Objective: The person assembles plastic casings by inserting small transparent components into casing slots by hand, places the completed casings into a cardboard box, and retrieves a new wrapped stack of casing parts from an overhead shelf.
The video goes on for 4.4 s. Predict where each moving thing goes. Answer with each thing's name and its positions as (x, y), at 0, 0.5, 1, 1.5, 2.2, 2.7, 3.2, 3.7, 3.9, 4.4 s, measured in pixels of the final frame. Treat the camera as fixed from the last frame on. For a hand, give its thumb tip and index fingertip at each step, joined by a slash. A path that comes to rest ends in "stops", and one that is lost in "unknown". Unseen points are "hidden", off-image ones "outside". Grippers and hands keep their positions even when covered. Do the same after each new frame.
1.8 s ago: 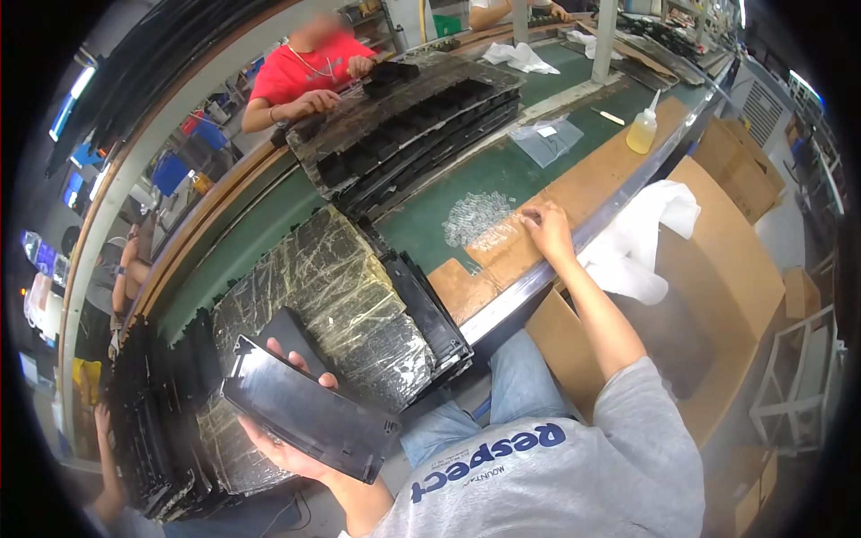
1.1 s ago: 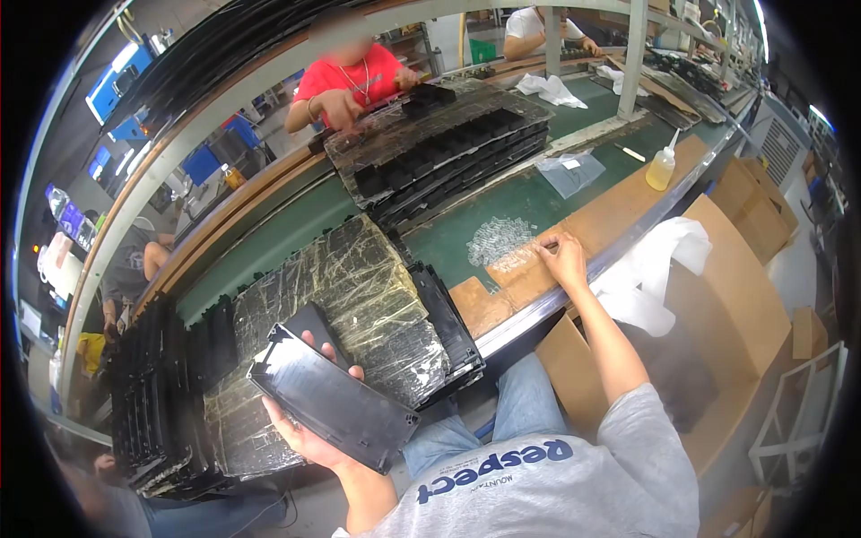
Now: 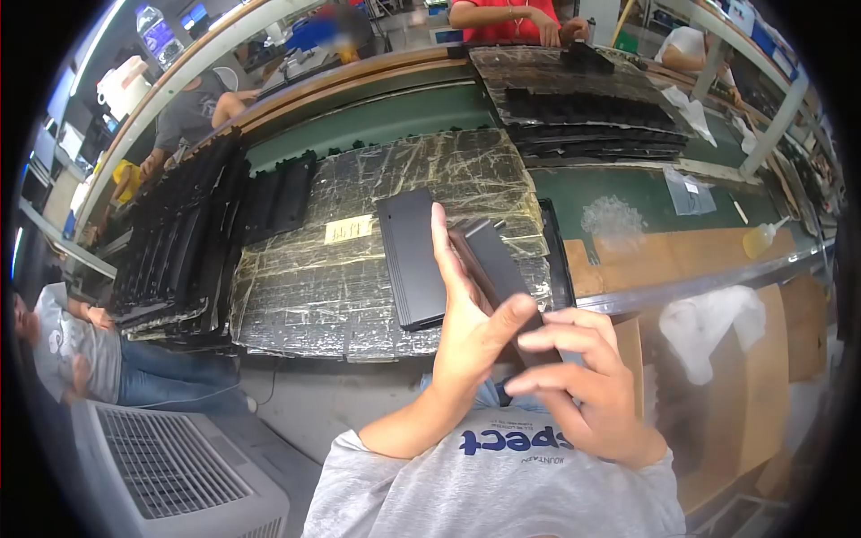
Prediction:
black plastic casing: (500, 289) (514, 304) (450, 288) (448, 286) (465, 299) (346, 175) (335, 182) stops
black plastic casing: (410, 258) (410, 258) (410, 258) (410, 258) (410, 258) (410, 258) (410, 258) (454, 239) (478, 227) (461, 277)
left hand: (515, 284)/(452, 214) (509, 287)/(522, 233) (416, 276)/(455, 217) (431, 292)/(463, 228) (445, 305)/(473, 235) (365, 150)/(337, 135) (361, 179)/(330, 148) (454, 287)/(424, 231) (457, 276)/(413, 214) (418, 255)/(461, 211)
right hand: (536, 376)/(522, 370) (567, 317)/(560, 317) (547, 338)/(538, 325) (539, 346)/(529, 333) (523, 365)/(528, 296) (582, 323)/(584, 292) (589, 322)/(588, 297) (462, 288)/(475, 221) (506, 285)/(523, 210) (629, 249)/(628, 232)

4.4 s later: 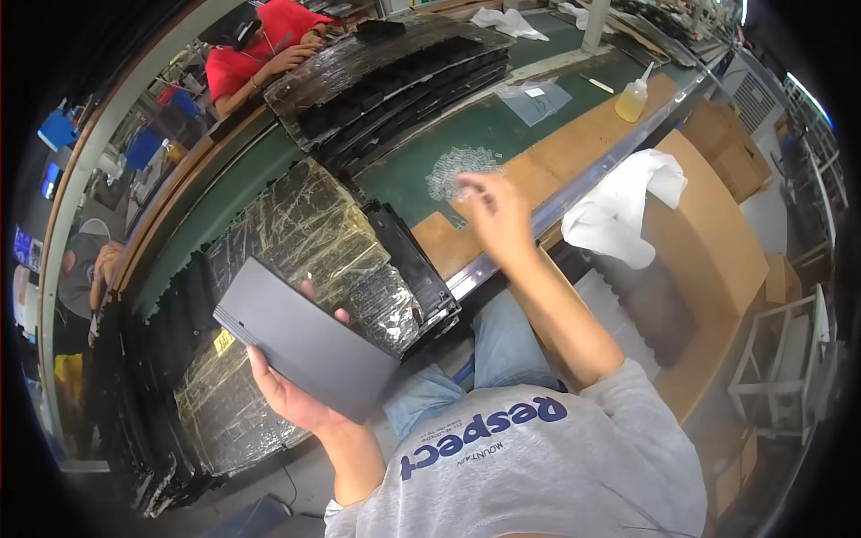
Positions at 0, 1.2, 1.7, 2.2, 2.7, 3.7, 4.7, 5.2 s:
black plastic casing: (307, 339) (394, 328) (401, 333) (403, 343) (273, 266) (223, 266) hidden hidden
left hand: (251, 351)/(259, 293) (337, 331)/(371, 283) (360, 345)/(367, 291) (385, 357)/(383, 302) (245, 249)/(245, 225) (230, 310)/(224, 288) (513, 405)/(498, 359) (525, 372)/(501, 335)
right hand: (469, 202)/(460, 186) (458, 233)/(437, 228) (399, 316)/(388, 304) (397, 325)/(399, 243) (418, 276)/(411, 235) (521, 221)/(515, 202) (604, 299)/(610, 286) (551, 264)/(587, 272)

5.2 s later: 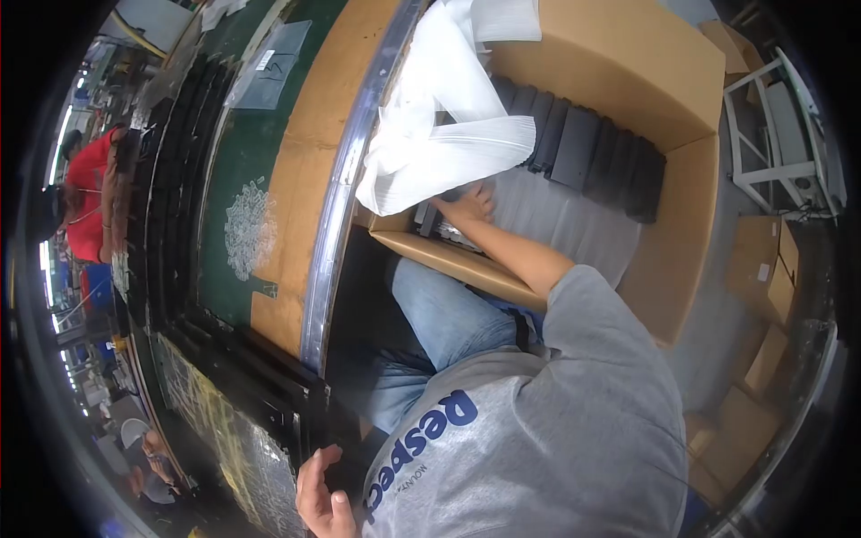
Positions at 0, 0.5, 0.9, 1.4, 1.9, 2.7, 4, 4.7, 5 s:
black plastic casing: hidden hidden hidden hidden hidden (471, 208) (524, 199) (524, 199) hidden
left hand: (341, 491)/(318, 449) (339, 466)/(320, 427) (335, 462)/(313, 426) (337, 465)/(317, 429) (345, 470)/(323, 435) (341, 453)/(322, 422) (351, 447)/(330, 417) (364, 439)/(343, 406) (371, 465)/(355, 422)
right hand: (429, 202)/(482, 176) (417, 183)/(465, 171) (408, 181)/(451, 166) (432, 202)/(467, 162) (461, 201)/(491, 164) (475, 208)/(493, 174) (522, 220)/(558, 183) (510, 219)/(543, 182) (548, 177)/(552, 172)

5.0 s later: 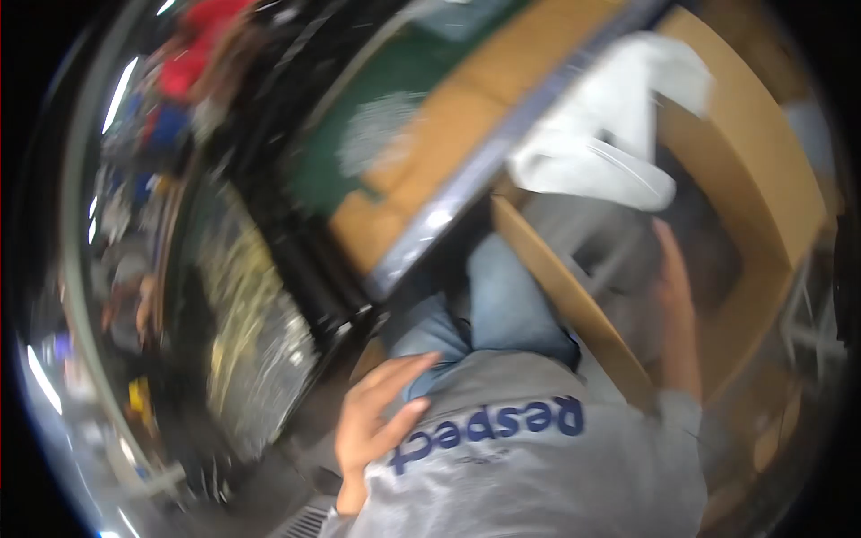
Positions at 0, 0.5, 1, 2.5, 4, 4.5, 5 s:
black plastic casing: (632, 269) (420, 317) (256, 388) (247, 383) (251, 390) (244, 395) (219, 385)
left hand: (423, 406)/(425, 358) (447, 389)/(354, 289) (240, 426)/(252, 359) (213, 415)/(244, 357) (207, 416)/(218, 352) (205, 427)/(219, 358) (187, 410)/(189, 357)
right hand: (655, 229)/(655, 227) (429, 353)/(423, 273) (656, 254)/(652, 251) (262, 280)/(254, 261) (242, 400)/(228, 395) (246, 420)/(225, 412) (246, 417)/(194, 395)

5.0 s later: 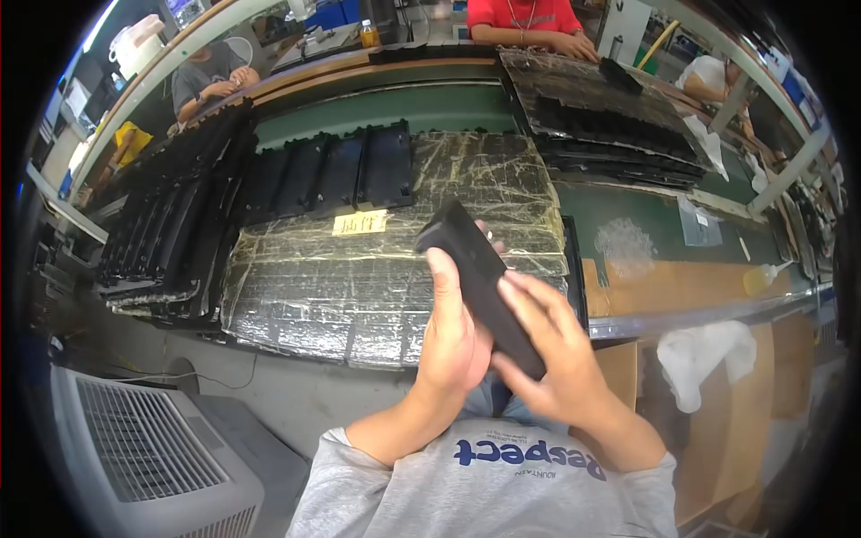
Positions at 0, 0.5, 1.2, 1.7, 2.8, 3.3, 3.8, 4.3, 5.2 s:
black plastic casing: (484, 286) (444, 158) (434, 155) stops
black plastic casing: hidden hidden (624, 427) (623, 413) (587, 312) (570, 298) (504, 292) (493, 292) (526, 305)
small transparent insert: hidden hidden hidden hidden hidden hidden hidden (655, 269) (628, 292)
left hand: (414, 259)/(478, 222) (398, 292)/(417, 251) (472, 319)/(484, 276) (533, 325)/(531, 290) (569, 329)/(572, 292) (530, 302)/(560, 276) (476, 278)/(533, 248) (466, 277)/(520, 246) (494, 288)/(561, 271)
right hand: (507, 350)/(509, 276) (461, 160)/(472, 139) (624, 452)/(641, 456) (602, 437)/(636, 429) (582, 408)/(623, 322) (614, 368)/(631, 301) (651, 295)/(652, 282) (656, 272)/(657, 268) (638, 298)/(631, 281)

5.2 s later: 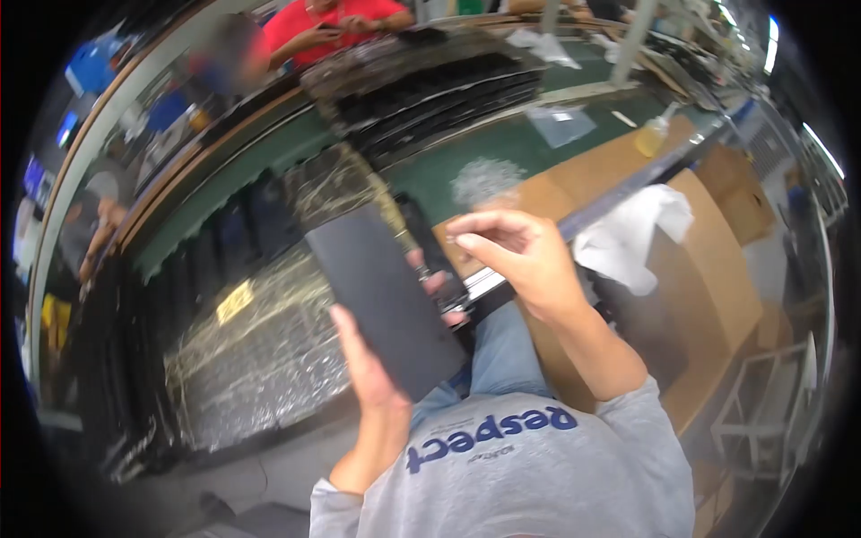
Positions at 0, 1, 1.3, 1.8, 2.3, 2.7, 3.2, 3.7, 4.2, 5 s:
black plastic casing: (386, 299) (339, 297) (330, 303) (336, 289) (329, 175) (312, 188) (312, 188) hidden hidden hidden
black plastic casing: hidden hidden hidden hidden hidden hidden hidden (591, 323) (603, 326) (661, 341)
small transparent insert: (452, 238) (406, 322) hidden hidden hidden hidden hidden hidden hidden hidden
left hand: (322, 307)/(385, 255) (287, 337)/(329, 257) (277, 338)/(316, 260) (295, 307)/(328, 274) (292, 330)/(299, 286) (314, 336)/(318, 296) (328, 336)/(327, 296) (345, 330)/(335, 293) (404, 318)/(406, 279) (419, 323)/(427, 292)
right hand: (464, 238)/(452, 225) (418, 331)/(412, 316) (416, 349)/(408, 324) (387, 380)/(357, 293) (348, 183)/(347, 165) (338, 199)/(330, 176) (621, 272)/(615, 259) (594, 332)/(612, 328) (609, 348)/(618, 332) (642, 360)/(639, 353)

